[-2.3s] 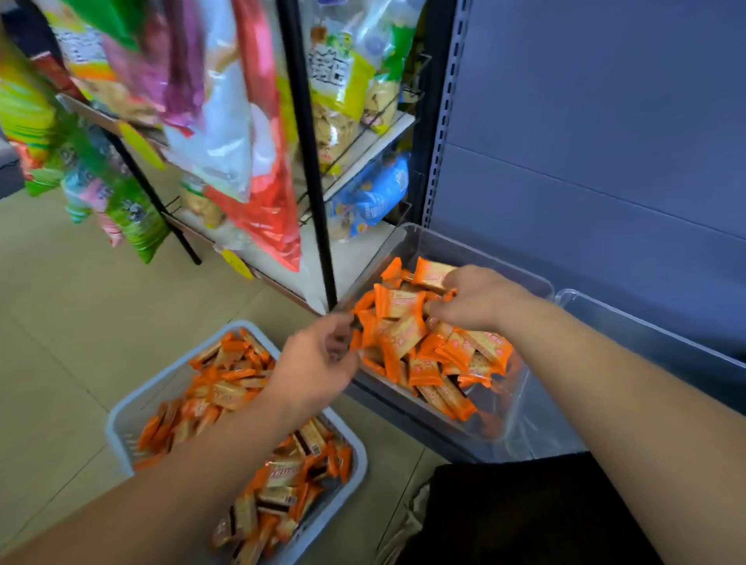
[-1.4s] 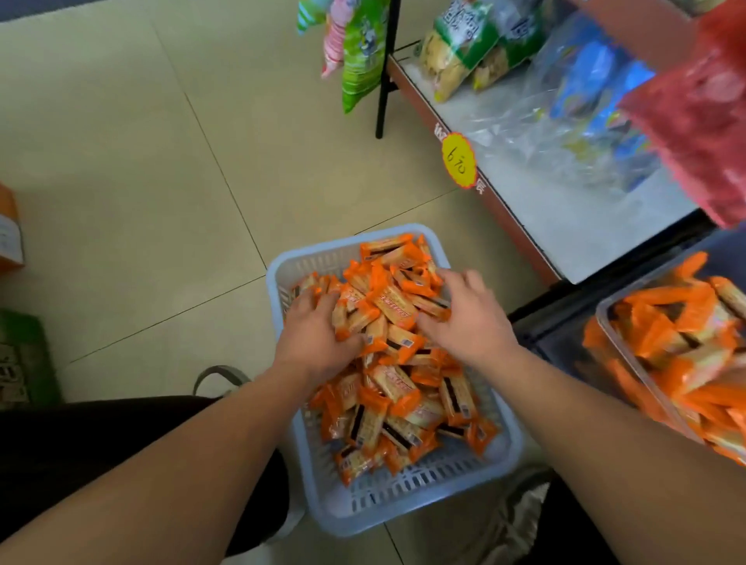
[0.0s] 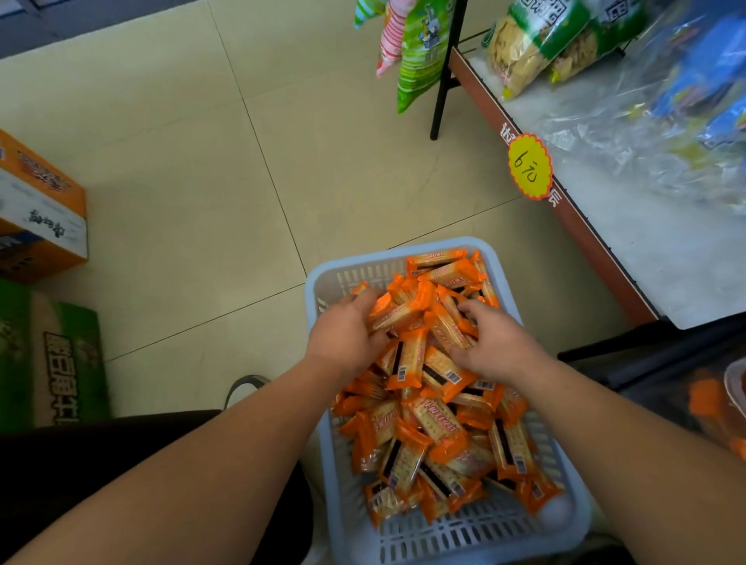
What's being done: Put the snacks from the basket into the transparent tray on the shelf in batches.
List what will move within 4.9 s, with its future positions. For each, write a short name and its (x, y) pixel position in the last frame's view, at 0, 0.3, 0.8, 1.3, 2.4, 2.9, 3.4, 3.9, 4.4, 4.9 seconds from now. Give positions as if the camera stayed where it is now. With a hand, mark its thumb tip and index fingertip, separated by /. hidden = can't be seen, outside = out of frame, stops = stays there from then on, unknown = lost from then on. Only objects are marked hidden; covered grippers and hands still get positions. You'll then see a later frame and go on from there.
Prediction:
handful of orange snack packets: (394, 308) (407, 305) (678, 408) outside hidden hidden hidden hidden hidden hidden
handful of orange snack packets: (452, 322) (469, 314) outside outside hidden hidden hidden hidden hidden hidden
left hand: (384, 328)/(381, 287) (405, 329)/(399, 266) (732, 493)/(701, 285) outside (420, 459)/(430, 421) (420, 355)/(386, 312) (412, 383)/(387, 314) (393, 389)/(425, 322) (398, 356)/(402, 353) (388, 391)/(366, 358)
right hand: (446, 349)/(458, 301) (460, 343)/(470, 299) outside outside (520, 472)/(542, 471) (453, 369)/(492, 338) (430, 377)/(480, 334) (434, 399)/(460, 328) (474, 416)/(450, 346) (429, 393)/(442, 341)

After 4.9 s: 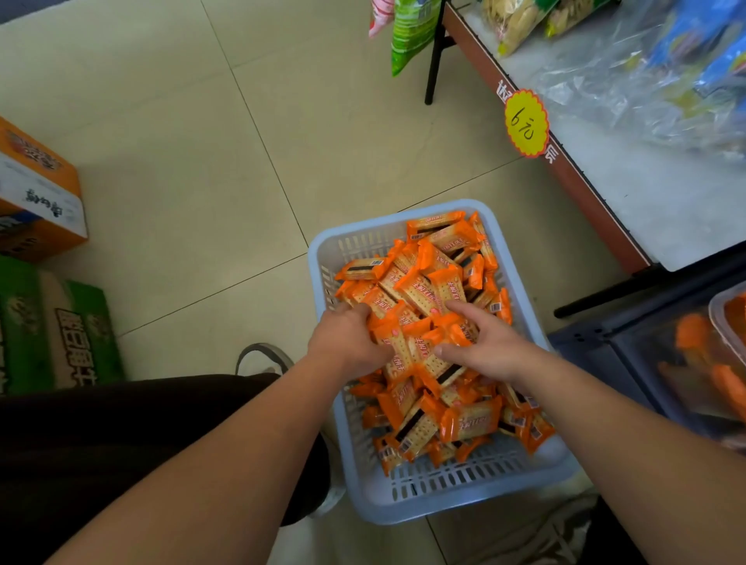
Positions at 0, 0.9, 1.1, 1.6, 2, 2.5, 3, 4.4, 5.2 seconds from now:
handful of orange snack packets: (394, 345) (409, 362) (414, 362) (437, 316) outside outside outside hidden hidden
handful of orange snack packets: (445, 347) (453, 351) (457, 350) (533, 313) outside outside outside hidden hidden
handful of orange snack packets: hidden hidden hidden hidden hidden hidden hidden (393, 268) (397, 285)
handful of orange snack packets: hidden hidden hidden hidden hidden hidden hidden (450, 238) (430, 239)
left hand: (394, 347)/(371, 319) (403, 378)/(408, 318) (409, 376)/(414, 328) (438, 347)/(427, 309) outside outside outside (397, 279)/(379, 250) (403, 298)/(373, 250)
right hand: (433, 345)/(444, 298) (444, 350)/(445, 300) (448, 346)/(451, 297) (523, 316)/(523, 263) outside outside outside (451, 256)/(470, 233) (413, 245)/(438, 212)

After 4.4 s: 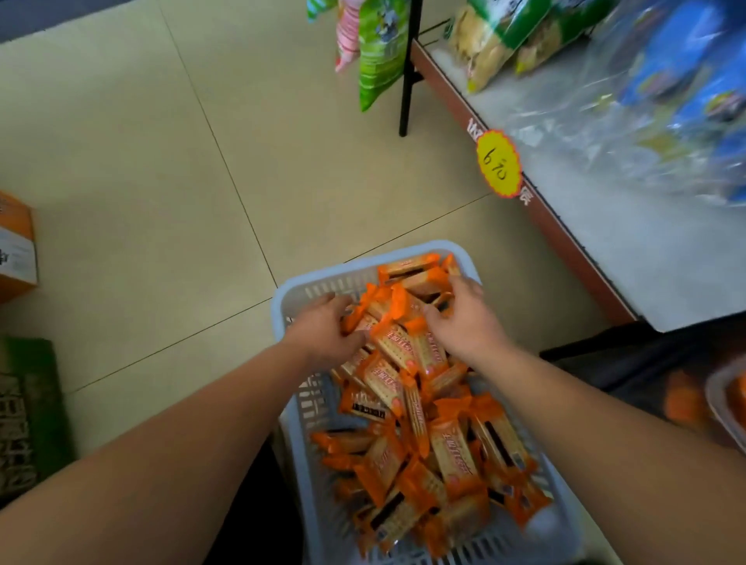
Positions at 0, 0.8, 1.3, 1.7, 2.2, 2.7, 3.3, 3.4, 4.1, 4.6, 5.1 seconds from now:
handful of orange snack packets: (364, 317) (370, 333) (372, 332) (382, 332) (370, 316) (501, 454) outside outside outside hidden hidden
handful of orange snack packets: (424, 284) (402, 287) (399, 299) (417, 300) (439, 294) outside outside outside outside hidden hidden
left hand: (368, 331)/(350, 297) (375, 350)/(345, 294) (386, 357)/(363, 299) (393, 362)/(376, 310) (377, 344)/(372, 297) (542, 557)/(540, 335) outside outside outside outside (377, 487)/(374, 444)
right hand: (425, 305)/(446, 277) (383, 295)/(411, 255) (392, 356)/(392, 294) (413, 325)/(409, 285) (438, 317)/(431, 271) outside outside outside outside outside (483, 499)/(506, 506)

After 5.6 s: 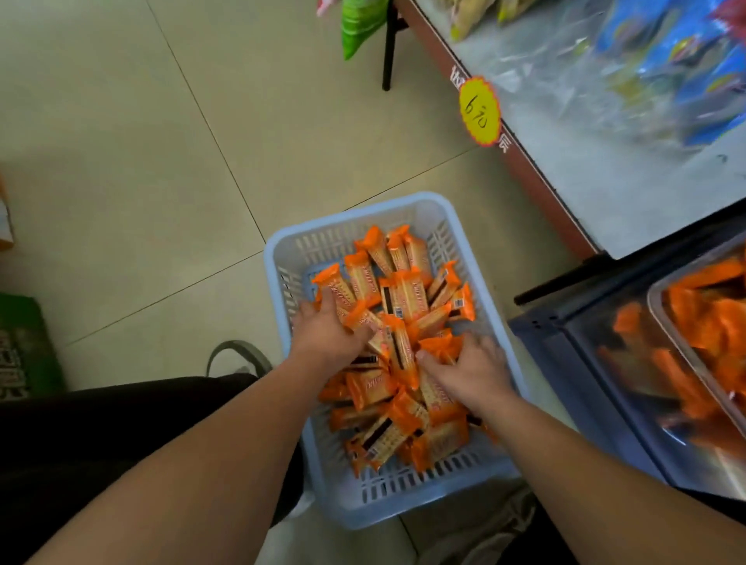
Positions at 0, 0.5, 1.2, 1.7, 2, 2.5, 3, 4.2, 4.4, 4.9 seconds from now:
handful of orange snack packets: (364, 319) (365, 314) (376, 308) (387, 308) (376, 291) (387, 280) outside hidden hidden hidden
handful of orange snack packets: (441, 350) (432, 349) (437, 351) (435, 343) (444, 323) (544, 321) outside hidden hidden hidden
left hand: (371, 322)/(325, 287) (382, 326)/(337, 296) (398, 303)/(354, 286) (415, 333)/(362, 290) (396, 314)/(361, 283) (420, 306)/(377, 247) outside (718, 417)/(710, 373) (475, 417)/(460, 389) (383, 379)/(356, 342)
right hand: (418, 349)/(460, 331) (395, 361)/(439, 330) (418, 358)/(445, 319) (423, 348)/(449, 304) (425, 341)/(449, 287) (527, 371)/(542, 269) outside outside (565, 445)/(611, 488) (431, 401)/(467, 396)

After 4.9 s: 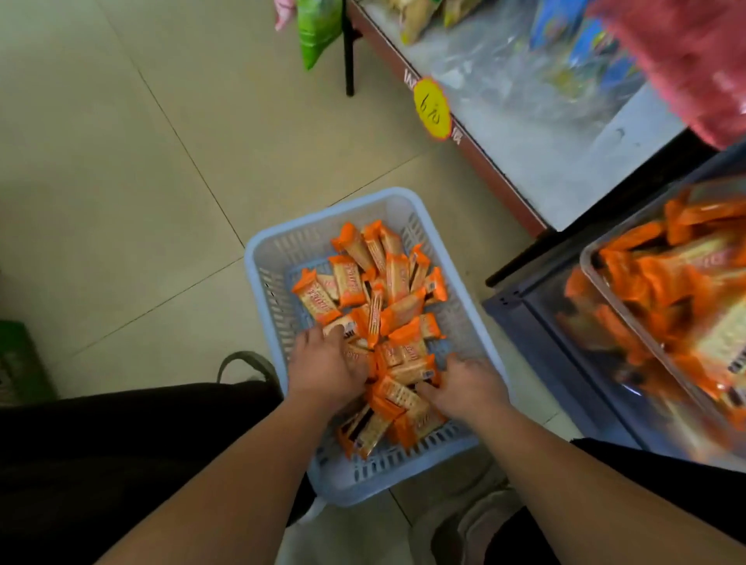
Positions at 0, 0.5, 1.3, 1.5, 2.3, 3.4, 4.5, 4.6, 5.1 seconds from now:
bunch of orange snack packets: (399, 379) (392, 385) (381, 396) (384, 393) (386, 355) (380, 328) outside hidden outside
left hand: (364, 364)/(337, 333) (364, 372)/(354, 354) (383, 420)/(344, 349) (387, 435)/(346, 352) (373, 368)/(325, 303) (378, 348)/(353, 303) outside outside outside
right hand: (410, 380)/(445, 373) (399, 430)/(424, 359) (405, 444)/(390, 359) (407, 437)/(391, 364) (408, 370)/(435, 350) (391, 343)/(420, 286) outside outside outside

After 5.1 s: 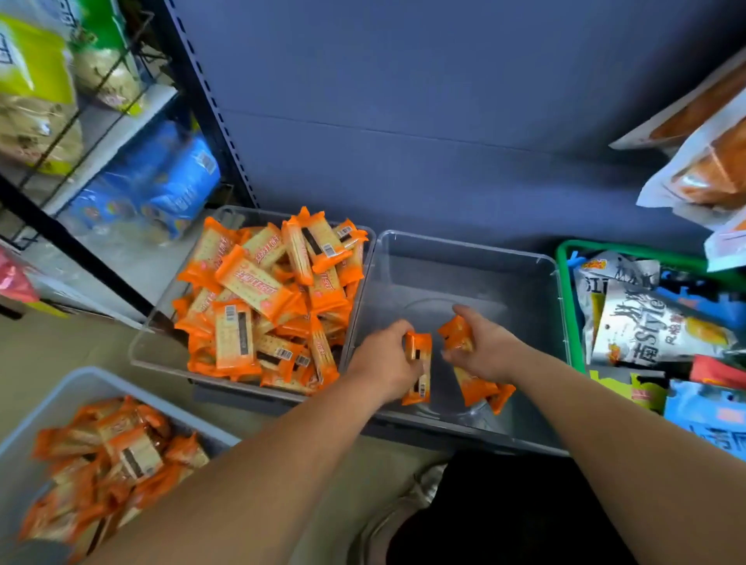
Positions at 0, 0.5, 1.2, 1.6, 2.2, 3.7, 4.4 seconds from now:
bunch of orange snack packets: (443, 363) (435, 388) hidden hidden hidden hidden hidden
bunch of orange snack packets: hidden hidden (44, 484) (61, 469) (69, 457) (75, 483) (78, 473)
left hand: (427, 361)/(417, 341) (391, 366)/(388, 333) (89, 519)/(90, 512) (43, 505)/(20, 486) (83, 477)/(27, 452) (97, 512)/(71, 459) (108, 492)/(94, 459)
right hand: (444, 354)/(454, 306) (426, 341)/(441, 325) (101, 495)/(131, 490) (86, 454)/(108, 430) (86, 477)/(108, 401) (104, 493)/(87, 459) (82, 461)/(100, 451)

